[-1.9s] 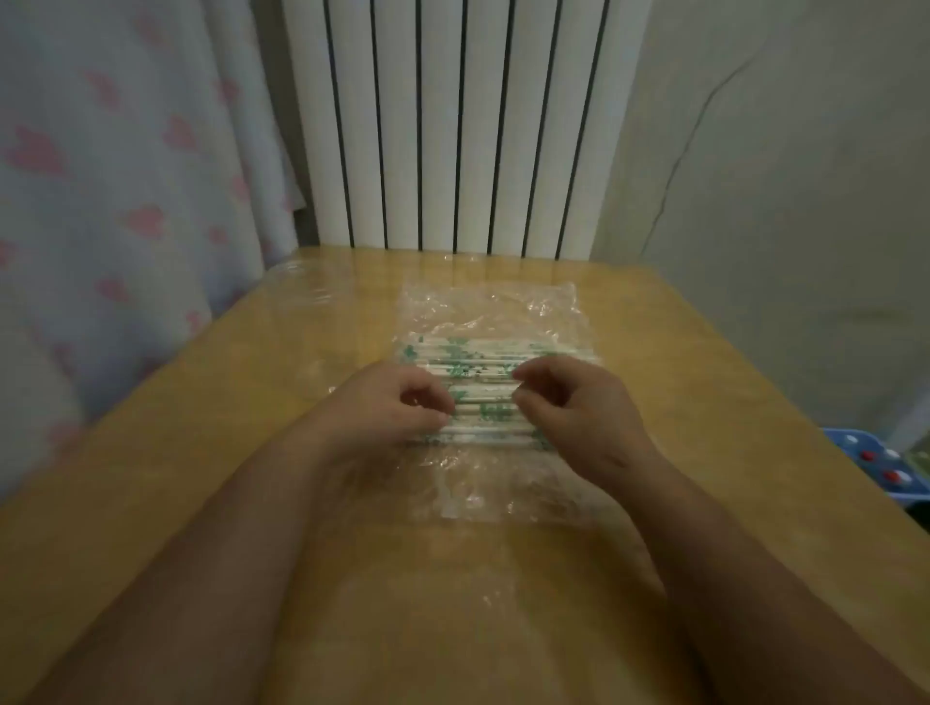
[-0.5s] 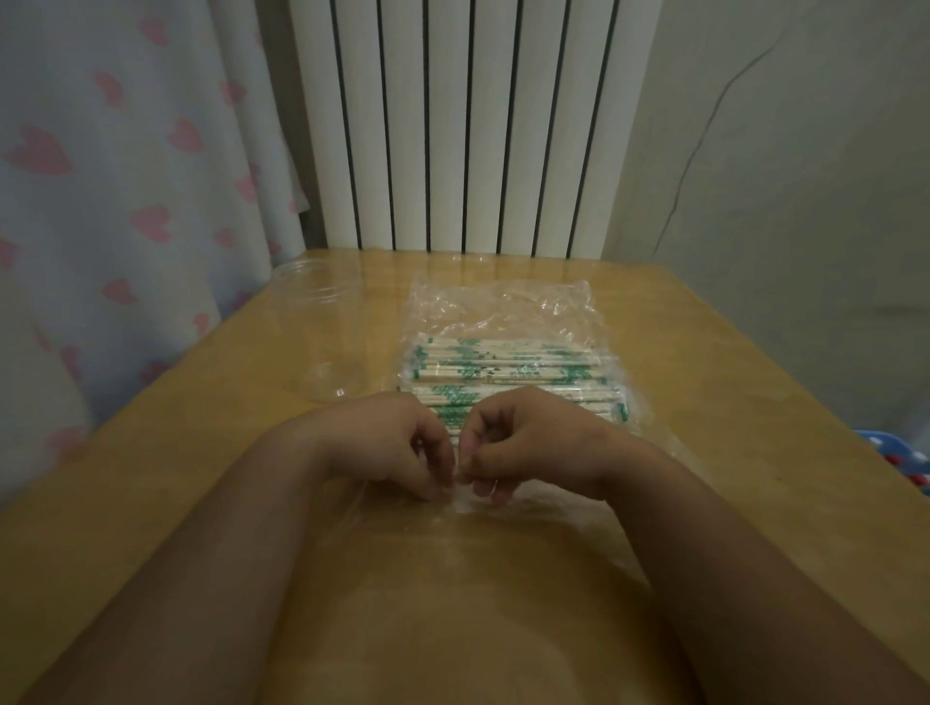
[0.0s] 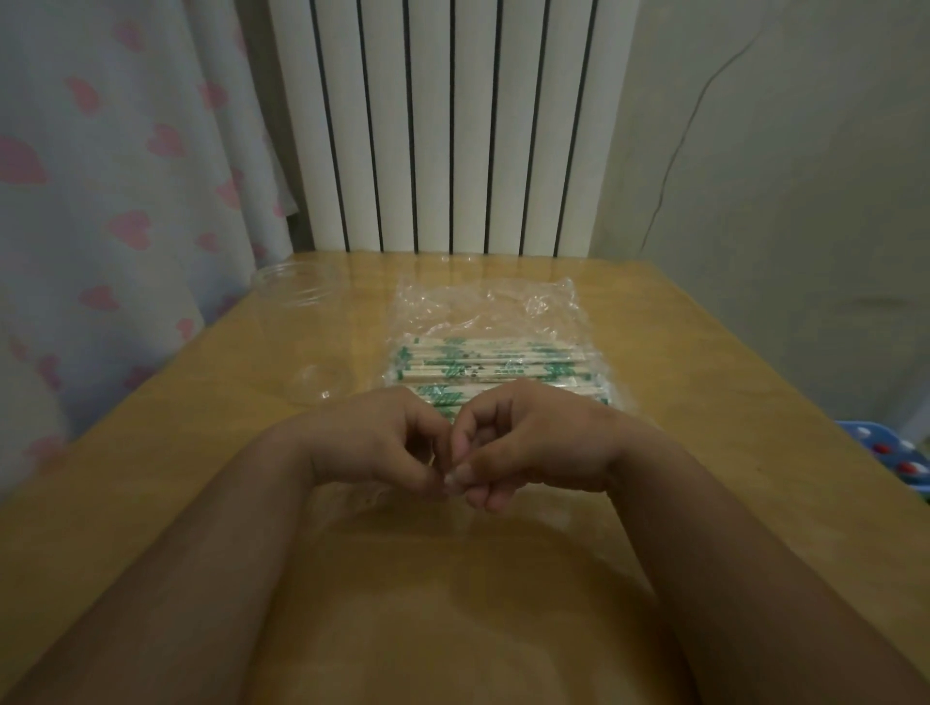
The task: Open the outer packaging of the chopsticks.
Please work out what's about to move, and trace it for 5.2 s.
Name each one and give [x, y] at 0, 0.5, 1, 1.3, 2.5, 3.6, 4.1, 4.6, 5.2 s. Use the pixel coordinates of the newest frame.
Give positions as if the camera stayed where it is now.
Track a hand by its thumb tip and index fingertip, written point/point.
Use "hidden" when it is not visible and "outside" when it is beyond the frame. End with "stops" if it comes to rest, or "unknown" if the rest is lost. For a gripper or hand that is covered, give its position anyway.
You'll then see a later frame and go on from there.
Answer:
left hand: [444, 493]/[454, 480] [451, 537]/[480, 529] [462, 493]/[479, 485] [530, 448]/[540, 441] [554, 501]/[570, 475] [461, 476]/[463, 461] [461, 422]/[461, 407] [447, 361]/[444, 371] [416, 379]/[424, 367]
right hand: [461, 478]/[452, 468] [495, 470]/[483, 458] [548, 431]/[539, 429] [594, 476]/[588, 471] [569, 511]/[558, 519] [511, 491]/[510, 474] [518, 367]/[516, 382] [473, 432]/[435, 408] [447, 431]/[440, 421]

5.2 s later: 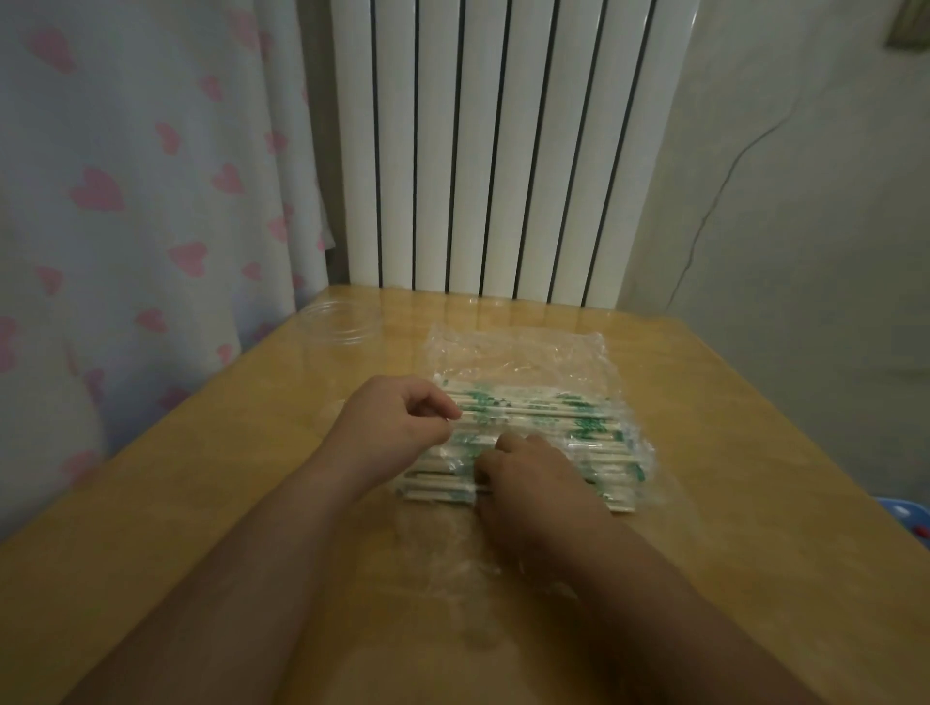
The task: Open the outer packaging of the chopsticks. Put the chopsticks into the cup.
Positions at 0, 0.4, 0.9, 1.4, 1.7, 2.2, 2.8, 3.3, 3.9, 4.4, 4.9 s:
clear plastic outer bag: [523, 448] [526, 448] [524, 448] [517, 445] [513, 438] [505, 427] [505, 439] stops
clear plastic cup: [343, 366] [343, 366] [343, 366] [343, 366] [343, 366] [343, 366] [348, 375] [389, 387] [389, 387] [384, 387] [377, 382]
bunch of wrapped chopsticks: [516, 497] [526, 511] [541, 465] [564, 384] [536, 376] [595, 359] [593, 352] [552, 371] [471, 383] [459, 372] [446, 349]
left hand: [451, 426]/[461, 415] [450, 435]/[460, 428] [439, 422]/[446, 422] [461, 448]/[471, 445] [472, 457]/[477, 451] [441, 392]/[439, 395] [395, 380]/[307, 329] [430, 425]/[403, 323] [424, 427]/[404, 320] [426, 425]/[386, 322] [423, 422]/[364, 319]
right hand: [477, 481]/[470, 470] [484, 517]/[483, 493] [480, 450]/[492, 445] [534, 338]/[550, 373] [512, 363]/[521, 384] [556, 340]/[547, 355] [546, 331]/[542, 330] [492, 369]/[494, 364] [570, 337]/[561, 339] [581, 329]/[553, 345] [500, 488]/[487, 518]

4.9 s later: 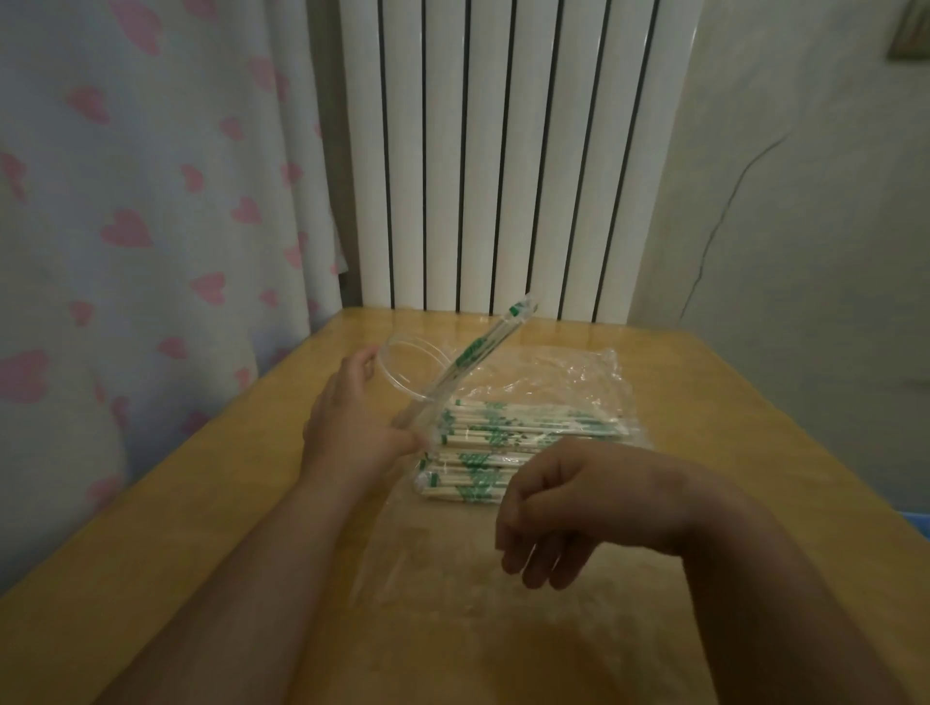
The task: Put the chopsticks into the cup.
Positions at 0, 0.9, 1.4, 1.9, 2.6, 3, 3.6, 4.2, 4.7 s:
clear plastic cup: [389, 404] [392, 406] [392, 405] [392, 406] [392, 406] [392, 408] [396, 410] [401, 416] [403, 417]
bunch of wrapped chopsticks: [456, 371] [459, 373] [460, 372] [457, 373] [460, 376] [459, 378] [467, 384] [481, 390] [482, 392]
bunch of wrapped chopsticks: hidden [547, 512] [554, 527] [554, 528] [537, 435] [532, 427] [614, 377] [606, 377] [528, 399]
left hand: [435, 443]/[376, 343] [438, 439]/[377, 343] [440, 440]/[379, 343] [438, 442]/[379, 344] [438, 442]/[380, 343] [437, 442]/[379, 343] [442, 445]/[393, 345] [436, 456]/[413, 351] [439, 456]/[419, 352]
right hand: [511, 510]/[499, 540] [504, 510]/[486, 490] [502, 527]/[493, 513] [520, 529]/[512, 519] [500, 411]/[526, 445] [500, 443]/[524, 465] [556, 350]/[553, 381] [539, 365]/[543, 377] [491, 393]/[503, 389]

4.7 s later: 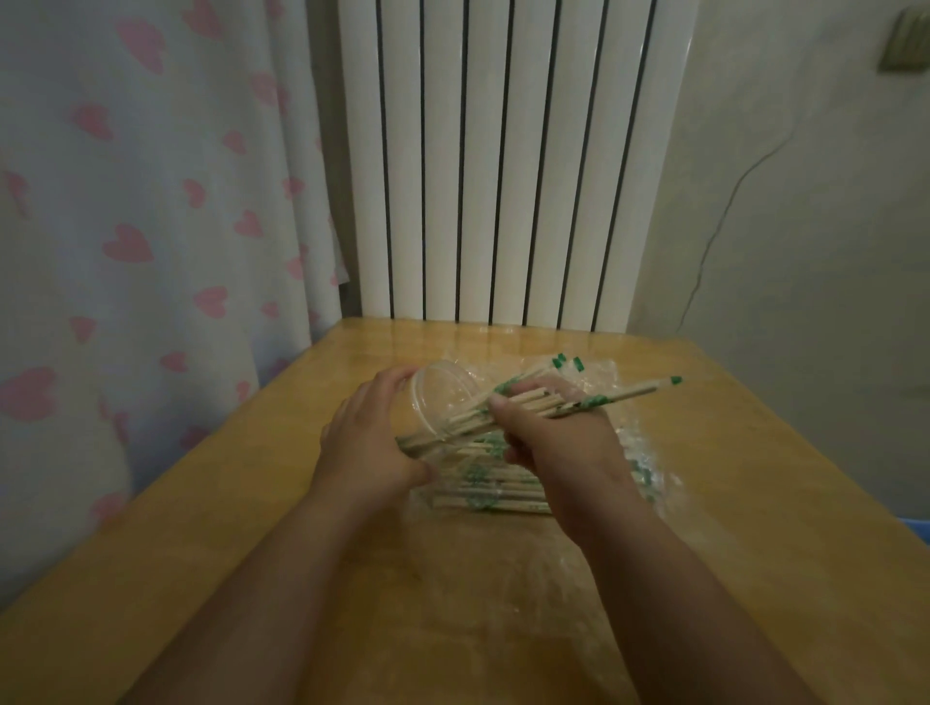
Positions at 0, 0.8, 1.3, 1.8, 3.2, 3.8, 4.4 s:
clear plastic cup: [404, 430] [396, 426] [386, 420] stops
bunch of wrapped chopsticks: [484, 404] [474, 389] [456, 374] stops
bunch of wrapped chopsticks: [530, 411] [469, 411] [454, 393] stops
left hand: [440, 469]/[420, 364] [441, 470]/[406, 358] [434, 456]/[376, 357] [436, 455]/[376, 357] [438, 455]/[383, 357] stops
right hand: [493, 406]/[505, 401] [561, 372]/[529, 366] [503, 473]/[497, 499] [513, 521]/[498, 505] [488, 507]/[482, 468] [492, 505]/[477, 493] [500, 519]/[495, 512]

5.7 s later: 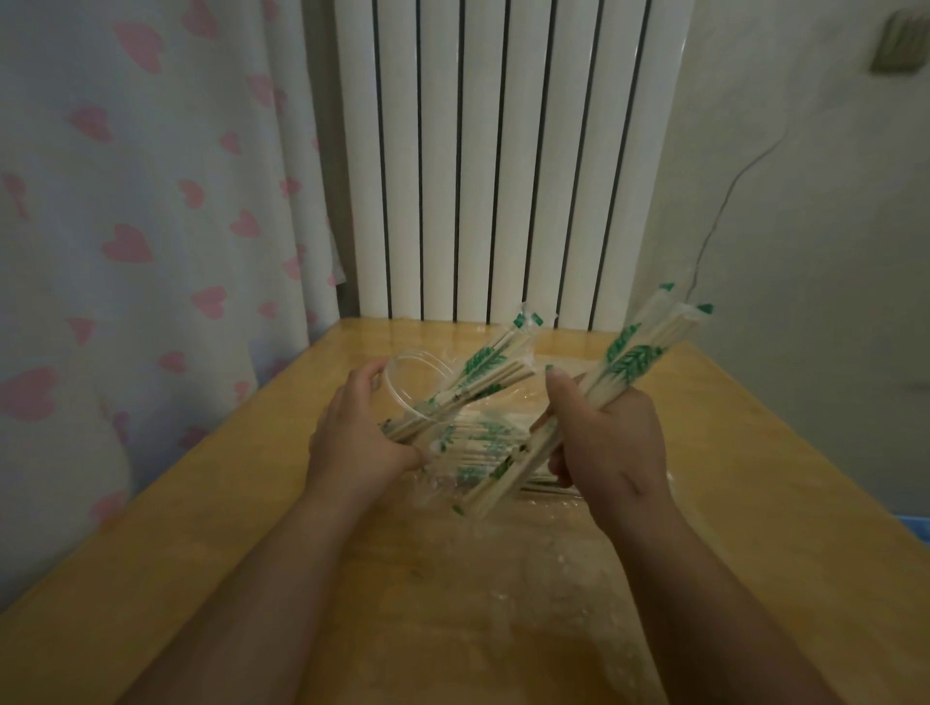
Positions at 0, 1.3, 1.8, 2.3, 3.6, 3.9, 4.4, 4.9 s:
bunch of wrapped chopsticks: [465, 378] [481, 389] [480, 387] [468, 376] [458, 370] stops
bunch of wrapped chopsticks: [581, 404] [564, 390] [498, 402] [465, 397] [455, 388] stops
bunch of wrapped chopsticks: hidden hidden hidden hidden [538, 497] [540, 505] [545, 516] [544, 516]
left hand: [438, 456]/[386, 358] [435, 466]/[406, 357] [437, 466]/[405, 358] [436, 460]/[390, 357] [434, 454]/[379, 357] stops
right hand: [558, 368]/[542, 423] [579, 365]/[571, 362] [564, 368]/[597, 343] [574, 368]/[560, 341] [499, 486]/[477, 470] [502, 492]/[481, 483] [495, 500]/[473, 476] [498, 505]/[473, 488]

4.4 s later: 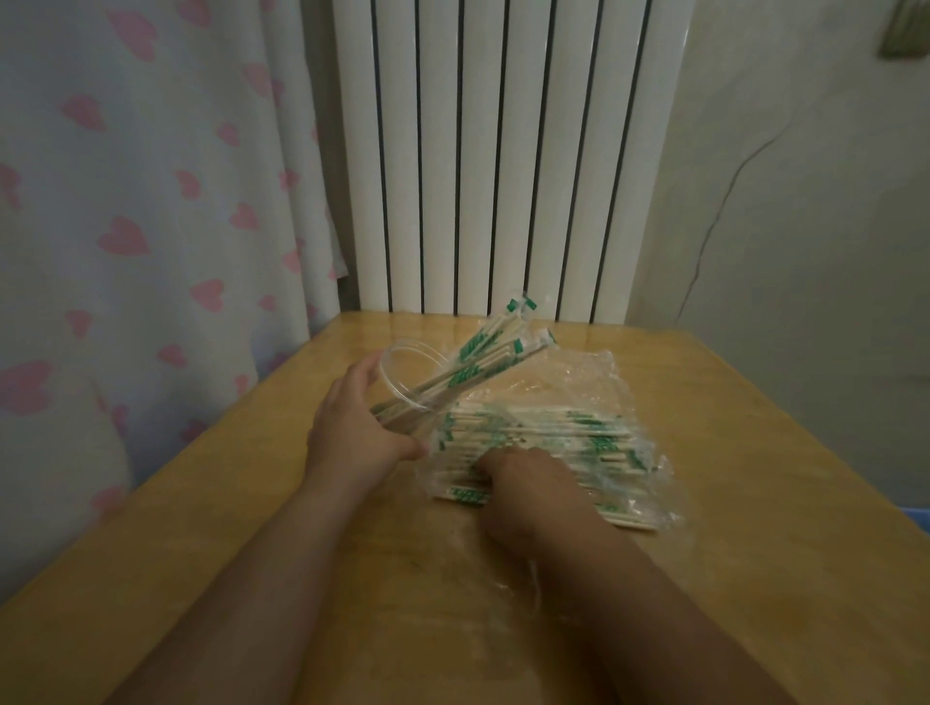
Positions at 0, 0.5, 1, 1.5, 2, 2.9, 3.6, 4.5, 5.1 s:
bunch of wrapped chopsticks: [459, 360] [460, 361] [460, 362] [459, 360] [459, 361] [480, 379] [482, 381] [465, 365] [451, 355]
bunch of wrapped chopsticks: [545, 507] [544, 508] [559, 509] [542, 468] [549, 418] [584, 382] [510, 396] [461, 387] [454, 376]
left hand: [434, 448]/[378, 351] [433, 447]/[379, 350] [434, 447]/[380, 350] [434, 448]/[379, 349] [435, 445]/[381, 349] [439, 460]/[403, 353] [437, 461]/[411, 351] [434, 454]/[387, 349] [430, 445]/[374, 349]
right hand: [495, 491]/[473, 468] [498, 497]/[473, 480] [508, 495]/[487, 490] [471, 455]/[497, 458] [528, 403]/[549, 442] [512, 367]/[517, 376] [530, 376]/[550, 358] [535, 356]/[544, 332] [486, 524]/[477, 530]

